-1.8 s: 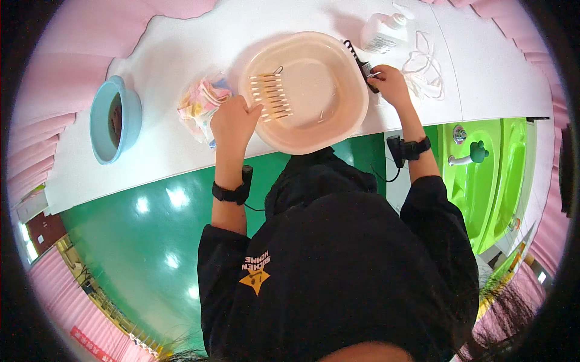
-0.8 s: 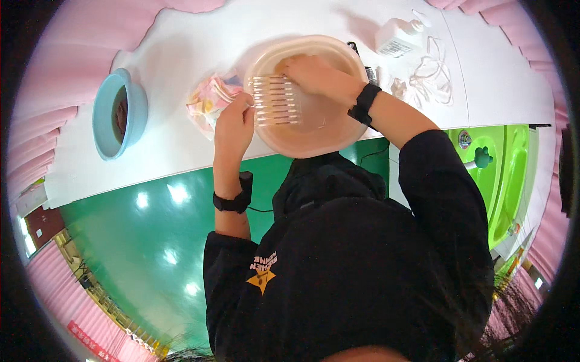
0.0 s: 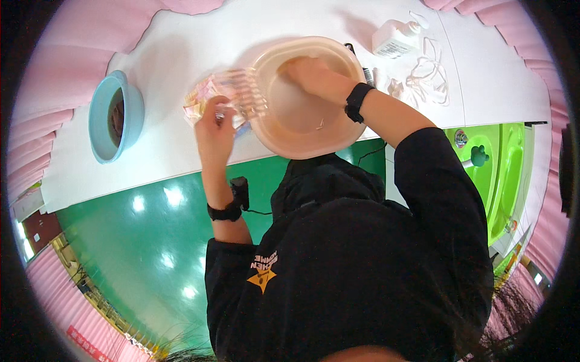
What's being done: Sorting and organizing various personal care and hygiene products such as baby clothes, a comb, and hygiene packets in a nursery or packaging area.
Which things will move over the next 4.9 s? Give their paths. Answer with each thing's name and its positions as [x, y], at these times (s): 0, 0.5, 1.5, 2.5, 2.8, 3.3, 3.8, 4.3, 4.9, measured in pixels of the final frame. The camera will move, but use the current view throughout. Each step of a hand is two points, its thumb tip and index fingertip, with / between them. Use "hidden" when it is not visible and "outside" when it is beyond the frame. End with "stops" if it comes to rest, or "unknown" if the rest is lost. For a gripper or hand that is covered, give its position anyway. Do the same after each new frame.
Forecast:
beige plastic basin: [306, 98] [306, 98] [306, 98] [268, 108] [272, 105] [286, 109] [292, 108] [289, 109] [254, 152]
pack of cotton swabs: [243, 94] [233, 47] [238, 47] stops
crumpled white tissue: [395, 89] [395, 89] [395, 89] [395, 89] [392, 90] [404, 93] [280, 89] stops
crumpled white tissue: hidden [379, 78] [379, 78] [379, 78] [379, 78] [379, 78] [381, 86] [380, 86] [257, 142]
left hand: [231, 112]/[227, 103] [225, 57]/[220, 48] [257, 95]/[244, 76] [228, 141]/[223, 133] [234, 138]/[227, 126] [245, 140]/[239, 128] [251, 139]/[243, 126] [249, 140]/[241, 128] [232, 202]/[222, 191]
right hand: [293, 74]/[289, 70] [294, 71]/[292, 66] [390, 115]/[389, 120] [358, 74]/[355, 66] [391, 102]/[396, 82] [398, 94]/[404, 88] [376, 91]/[382, 74] [378, 84]/[383, 76] [416, 87]/[431, 68]

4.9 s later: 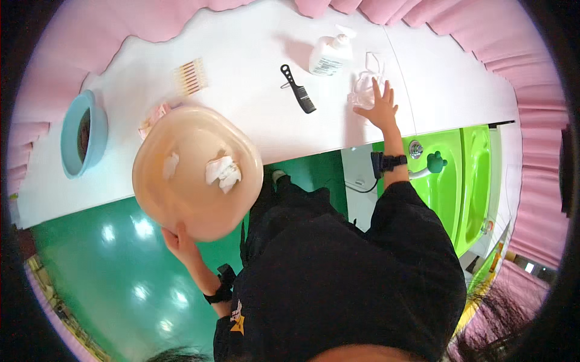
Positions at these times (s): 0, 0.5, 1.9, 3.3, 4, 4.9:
beige plastic basin: [198, 173] [210, 200] [125, 294] [79, 291] [61, 284] [46, 273]
left hand: [178, 220]/[170, 210] [198, 247]/[187, 239] [136, 316]/[136, 315] [86, 303]/[87, 303] [65, 293]/[66, 294] [49, 280]/[50, 280]
right hand: [359, 101]/[373, 80] [370, 92]/[372, 88] [108, 296]/[99, 301] [68, 284]/[69, 281] [53, 277]/[53, 275] [40, 267]/[41, 266]

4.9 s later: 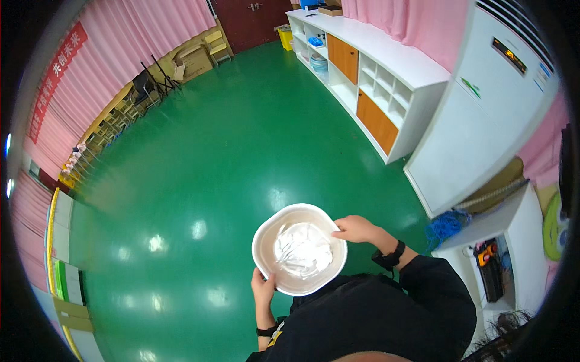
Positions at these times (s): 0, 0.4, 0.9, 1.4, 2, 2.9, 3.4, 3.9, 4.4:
beige plastic basin: [299, 249] [277, 140] [266, 73] [262, 45] [257, 29] [279, 23] [281, 24] [280, 23] [275, 24]
left hand: [272, 273]/[267, 267] [253, 152]/[251, 150] [251, 83]/[250, 83] [247, 48]/[248, 50] [245, 30]/[247, 31] [276, 24]/[275, 25] [277, 26]/[275, 26] [276, 25]/[274, 24] [269, 22]/[269, 23]
right hand: [332, 235]/[336, 232] [305, 135]/[311, 137] [283, 65]/[285, 67] [275, 40]/[277, 42] [267, 25]/[267, 27] [281, 23]/[282, 25] [277, 27]/[278, 28] stops

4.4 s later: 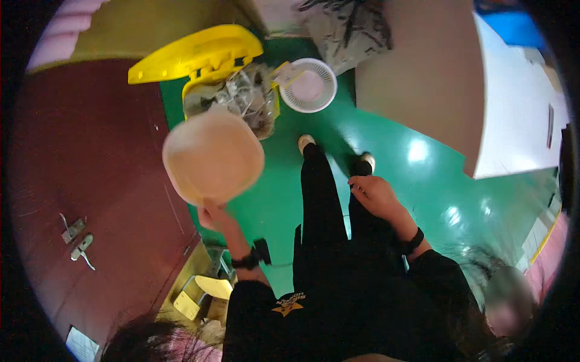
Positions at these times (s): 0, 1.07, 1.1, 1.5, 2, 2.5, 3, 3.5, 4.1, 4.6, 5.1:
beige plastic basin: [213, 158] [470, 179] [471, 174] [484, 152] [475, 153] [482, 156] [489, 136] [478, 113] [476, 112] [481, 115] [481, 115]
small light blue wipes pack: hidden [491, 123] [491, 123] [477, 109] [473, 106] [477, 113] [460, 141] [468, 134] [478, 134] [474, 113] [482, 113]
left hand: [204, 198]/[212, 199] [467, 159]/[464, 159] [471, 151]/[467, 152] [469, 102]/[466, 96] [464, 103]/[460, 99] [468, 102]/[465, 102] [444, 134]/[439, 132] [453, 131]/[448, 129] [466, 130]/[459, 125] [470, 104]/[460, 97] [474, 135]/[473, 132]
right hand: [355, 190]/[353, 183] [471, 191]/[468, 188] [472, 187]/[469, 183] [483, 164]/[483, 161] [475, 170]/[475, 167] [482, 173]/[481, 171] [488, 138]/[487, 135] [479, 110]/[482, 104] [476, 110]/[479, 104] [478, 134]/[480, 131] [486, 184]/[487, 180]

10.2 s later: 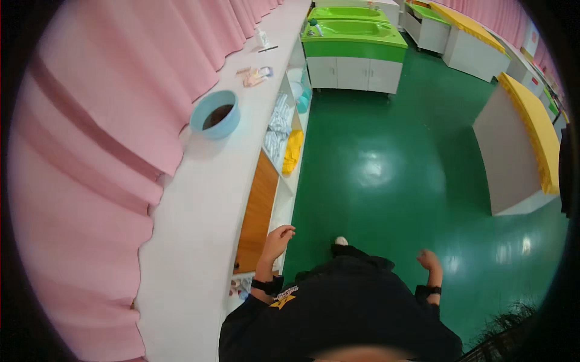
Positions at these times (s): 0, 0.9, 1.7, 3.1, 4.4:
pink and yellow cloth: [253, 79] [253, 79] [256, 64] [273, 61] [277, 67]
left hand: [289, 231]/[291, 228] [264, 88]/[261, 87] [257, 66]/[251, 64] [278, 66]/[273, 68] [277, 72]/[266, 77]
right hand: [417, 258]/[421, 253] [280, 67]/[274, 65] [260, 62]/[254, 66] [273, 55]/[269, 57] [276, 60]/[270, 64]

